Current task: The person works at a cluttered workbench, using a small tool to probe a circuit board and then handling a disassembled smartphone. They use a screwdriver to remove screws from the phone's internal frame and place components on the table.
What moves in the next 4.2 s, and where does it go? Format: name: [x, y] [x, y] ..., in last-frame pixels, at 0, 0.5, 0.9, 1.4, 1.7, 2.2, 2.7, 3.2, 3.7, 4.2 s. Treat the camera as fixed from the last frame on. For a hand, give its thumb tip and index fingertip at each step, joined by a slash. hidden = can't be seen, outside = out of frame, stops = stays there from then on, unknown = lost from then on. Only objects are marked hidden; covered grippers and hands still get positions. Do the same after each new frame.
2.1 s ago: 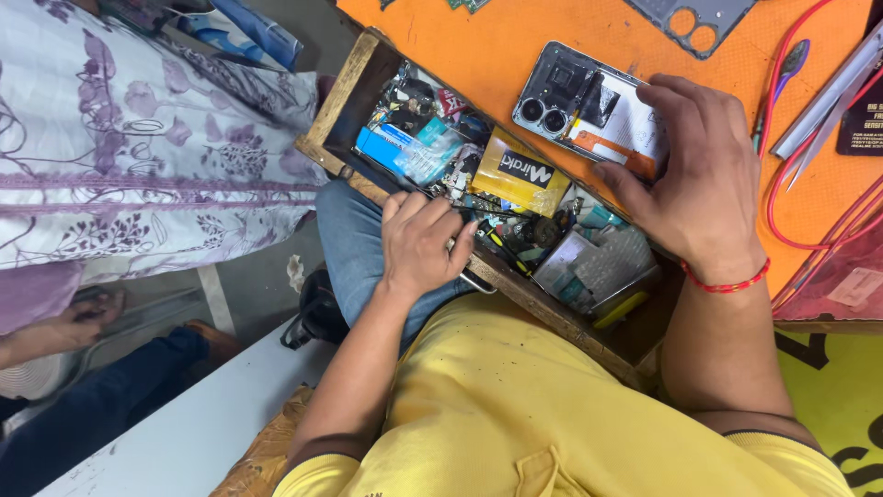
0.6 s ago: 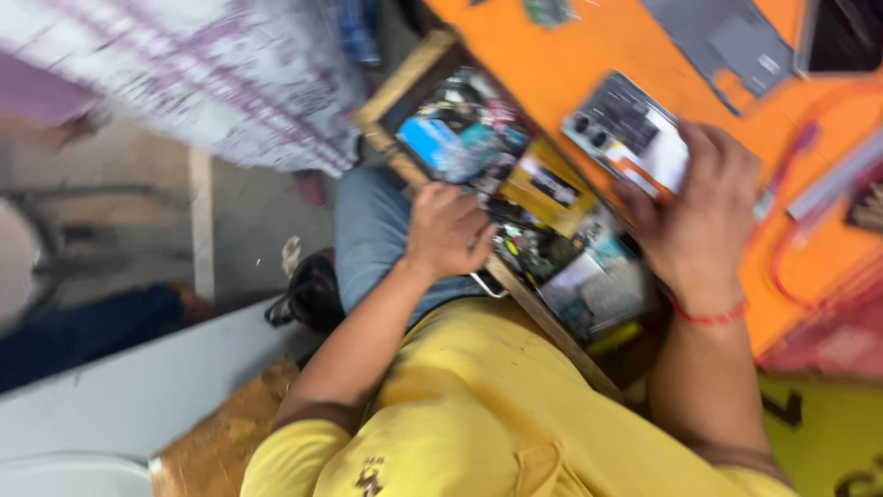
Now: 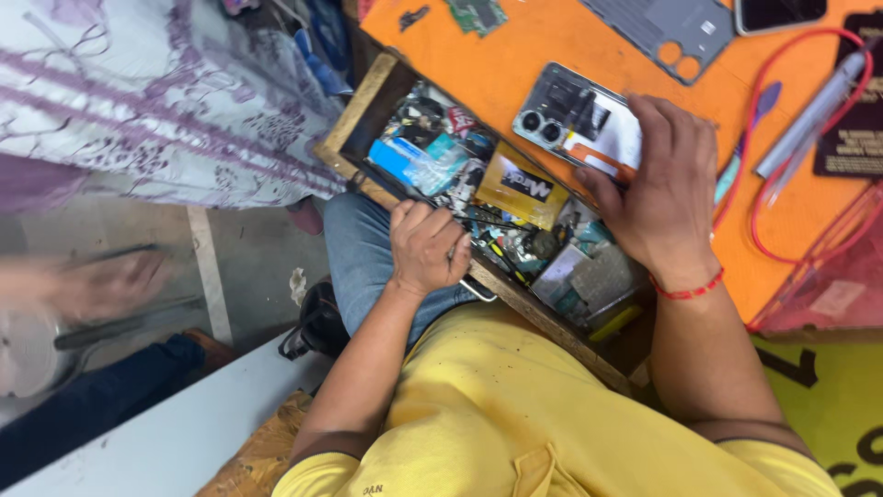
yellow Miraki packet: [523, 185] [523, 185] [523, 185] [523, 185] [523, 185] [523, 185] [538, 165] [558, 153] [527, 196] [527, 196]
blue electric tool with metal shaft: hidden hidden hidden hidden hidden hidden hidden hidden [200, 483] outside
left hand: [471, 237]/[457, 238] [470, 249]/[454, 254] [393, 243]/[376, 232] [505, 295]/[481, 273] [537, 243]/[514, 235] [509, 256]/[490, 260] [500, 257]/[477, 272] [447, 240]/[430, 259] [386, 242]/[387, 251] outside
right hand: [586, 177]/[638, 109] [587, 195]/[634, 140] [581, 181]/[619, 126] [600, 178]/[653, 103] [633, 179]/[683, 110] [583, 262]/[574, 228] [557, 211]/[563, 156] [597, 192]/[594, 150] [536, 266]/[513, 229] [479, 323]/[446, 284]

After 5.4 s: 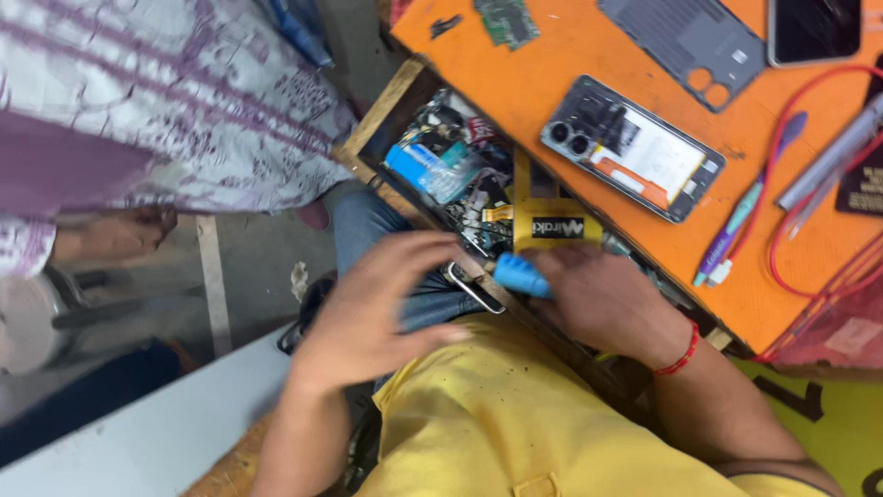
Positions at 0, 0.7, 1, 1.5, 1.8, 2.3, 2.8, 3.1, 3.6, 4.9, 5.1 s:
smartphone with back cover removed: [632, 148] [632, 148] [632, 148] [632, 148] [632, 148] [632, 148] [632, 148] [663, 150] [579, 151] [482, 107] [486, 109]
blue electric tool with metal shaft: [524, 276] [622, 216] [673, 177] [681, 192] [693, 187] [741, 139] [822, 192] outside [830, 232] [583, 278] [584, 280]
white glue tube: hidden hidden hidden [176, 470] outside [265, 339] [595, 13] outside stops
left hand: [427, 344]/[431, 254] [141, 348]/[185, 264] [128, 349]/[176, 266] [114, 412]/[199, 439] [154, 435]/[177, 463] [228, 295]/[300, 310] [614, 51]/[591, 6] [641, 183]/[703, 91] [617, 176]/[622, 127] [380, 91]/[477, 43] [381, 88]/[480, 41]
right hand: [537, 301]/[525, 247] [603, 242]/[630, 194] [663, 193]/[695, 156] [675, 198]/[698, 167] [679, 192]/[702, 168] [740, 174]/[731, 183] [778, 206]/[822, 187] outside [799, 243]/[818, 199] [569, 290]/[590, 243] [571, 292]/[590, 243]

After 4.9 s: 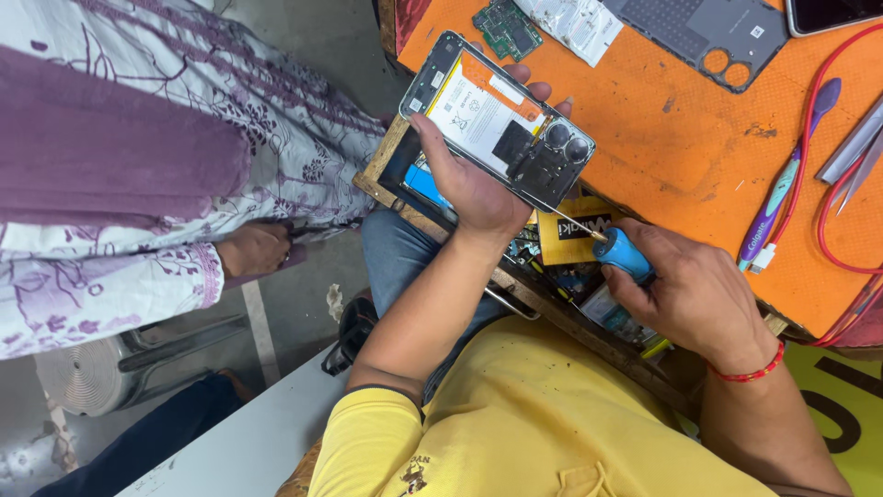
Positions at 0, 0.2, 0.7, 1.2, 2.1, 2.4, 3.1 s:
smartphone with back cover removed: [497, 121] [500, 123] [496, 123] [481, 121] [562, 137] [545, 125] [518, 106]
blue electric tool with metal shaft: [624, 255] [625, 256] [628, 258] [643, 256] [642, 254] [634, 249] [675, 248]
left hand: [406, 122]/[486, 66] [407, 119]/[489, 64] [400, 125]/[484, 65] [382, 122]/[466, 61] [525, 56]/[608, 97] [489, 45]/[586, 71] [425, 77]/[526, 42]
right hand: [610, 275]/[620, 226] [613, 275]/[620, 226] [617, 276]/[615, 231] [628, 278]/[632, 231] [632, 274]/[625, 224] [624, 272]/[618, 220] [652, 269]/[660, 222]

